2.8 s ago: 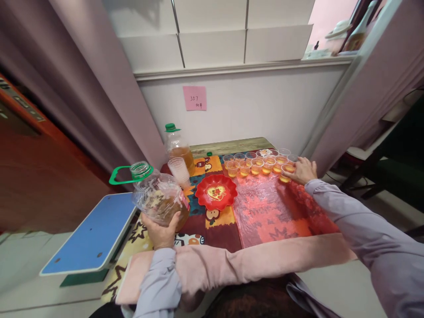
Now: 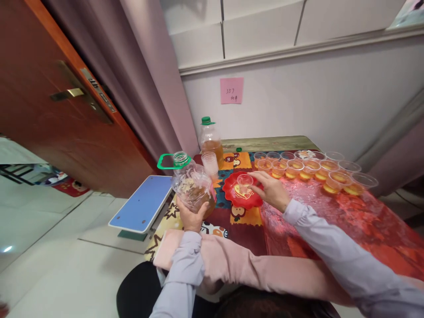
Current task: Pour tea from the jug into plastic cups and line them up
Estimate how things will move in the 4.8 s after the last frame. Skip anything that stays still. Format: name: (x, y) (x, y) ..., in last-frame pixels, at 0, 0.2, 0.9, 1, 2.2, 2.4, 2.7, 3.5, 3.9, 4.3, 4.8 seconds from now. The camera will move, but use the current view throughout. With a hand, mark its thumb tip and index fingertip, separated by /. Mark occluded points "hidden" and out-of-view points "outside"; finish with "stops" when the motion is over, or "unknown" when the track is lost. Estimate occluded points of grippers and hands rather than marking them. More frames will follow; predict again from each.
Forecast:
open clear tea jug with green handle: (193, 186) (193, 188) (202, 192) (204, 192) (203, 197) (202, 197) (202, 197) (204, 194) stops
left hand: (207, 202)/(179, 192) (208, 202)/(180, 191) (206, 206)/(191, 181) (205, 208)/(192, 182) (202, 207)/(198, 184) (202, 207)/(198, 183) (201, 206)/(197, 180) (201, 203)/(203, 175) stops

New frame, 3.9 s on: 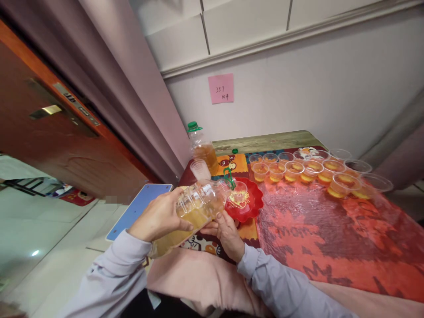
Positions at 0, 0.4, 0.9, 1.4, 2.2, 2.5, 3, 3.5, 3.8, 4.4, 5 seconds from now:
open clear tea jug with green handle: (193, 211) (194, 211) (193, 210) (193, 211) (192, 211) (192, 212) (192, 211) (192, 211) (194, 211) (186, 201) (187, 194)
left hand: (188, 223)/(190, 191) (190, 222)/(191, 192) (189, 222)/(191, 192) (187, 225)/(189, 193) (187, 226)/(188, 193) (187, 225)/(188, 193) (188, 226)/(188, 192) (188, 225)/(188, 190) (191, 225)/(190, 191) (195, 209)/(174, 202) (202, 212)/(176, 202)
right hand: (217, 211)/(208, 208) (217, 210)/(209, 208) (217, 211)/(209, 208) (217, 211)/(209, 209) (216, 212)/(209, 209) (217, 212)/(208, 210) (217, 211)/(208, 210) (216, 212)/(208, 209) (217, 211)/(211, 207) (209, 227)/(209, 241) (231, 194)/(234, 190)

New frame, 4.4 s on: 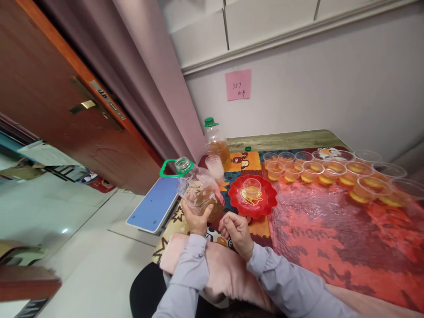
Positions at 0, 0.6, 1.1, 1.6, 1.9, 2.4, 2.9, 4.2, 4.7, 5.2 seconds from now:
clear plastic cup: (252, 190) (250, 191) (249, 188) (295, 177) (334, 183) (336, 184) (340, 185) stops
clear plastic cup: hidden hidden hidden hidden hidden hidden hidden (247, 179) (250, 189) (251, 189)
right hand: (224, 217)/(222, 231) (244, 188)/(247, 185) (245, 193)/(252, 181) (289, 180)/(300, 174) (326, 181)/(339, 178) (330, 176)/(343, 170) (223, 167)/(218, 162) (250, 181)/(249, 183) (255, 192)/(252, 185) (237, 211)/(230, 217)

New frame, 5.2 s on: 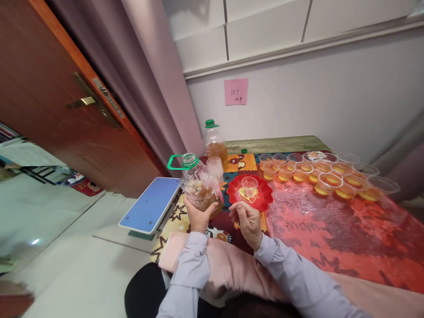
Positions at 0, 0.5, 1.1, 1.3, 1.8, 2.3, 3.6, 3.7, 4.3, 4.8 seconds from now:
open clear tea jug with green handle: (200, 187) (204, 184) (211, 197) (212, 190) stops
left hand: (215, 201)/(189, 191) (214, 201)/(194, 187) (210, 217)/(199, 188) (210, 209)/(196, 183) (210, 207)/(199, 184) (204, 207)/(198, 183) (205, 203)/(203, 179) stops
right hand: (239, 204)/(231, 212) (234, 206)/(231, 207) (230, 208)/(228, 194) (223, 202)/(224, 187) (232, 197)/(230, 185) (231, 198)/(232, 186) stops

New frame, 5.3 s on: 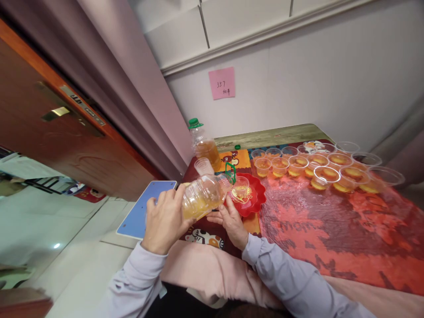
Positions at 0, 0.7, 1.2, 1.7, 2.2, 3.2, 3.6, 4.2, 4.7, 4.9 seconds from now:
open clear tea jug with green handle: (201, 197) (201, 197) (201, 197) (201, 197) (201, 197) (201, 197) (187, 185) (186, 191) (188, 188) (188, 189)
left hand: (190, 214)/(187, 187) (189, 214)/(187, 186) (190, 214)/(187, 187) (190, 214)/(187, 187) (190, 214)/(187, 187) (192, 215)/(188, 187) (195, 201)/(174, 187) (201, 205)/(181, 197) stops
right hand: (219, 203)/(223, 190) (219, 204)/(223, 190) (219, 204)/(223, 190) (219, 204)/(221, 190) (219, 204)/(222, 190) (220, 204)/(222, 191) (221, 208)/(214, 211) (203, 233)/(204, 240) (240, 189)/(245, 173) (236, 193)/(243, 176)

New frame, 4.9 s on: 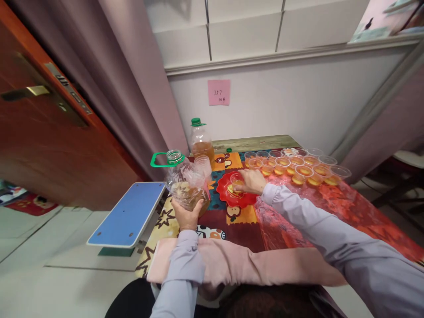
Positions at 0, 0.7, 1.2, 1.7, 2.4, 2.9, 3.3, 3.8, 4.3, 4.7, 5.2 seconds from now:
open clear tea jug with green handle: (187, 185) (185, 182) (186, 183) (187, 186) (188, 184) (188, 185) (187, 183) (186, 185) (189, 183) (200, 195) (206, 190)
clear plastic cup: (237, 183) (278, 170) (286, 175) hidden hidden hidden (287, 175) stops
clear plastic cup: hidden hidden hidden hidden (202, 164) (210, 151) (239, 182) stops
left hand: (201, 199)/(178, 193) (201, 198)/(179, 193) (200, 198)/(178, 194) (201, 200)/(178, 193) (201, 201)/(178, 195) (201, 201)/(178, 194) (202, 200)/(178, 193) (203, 200)/(174, 194) (200, 198)/(179, 187) (204, 215)/(185, 185) (208, 208)/(193, 182)
right hand: (234, 188)/(239, 174) (272, 173)/(278, 164) (280, 175)/(288, 169) (254, 162)/(252, 157) (204, 166)/(205, 167) (214, 151)/(212, 152) (243, 184)/(242, 187) (246, 187)/(246, 176) (234, 211)/(230, 215) (213, 202)/(212, 188) (224, 199)/(225, 185)

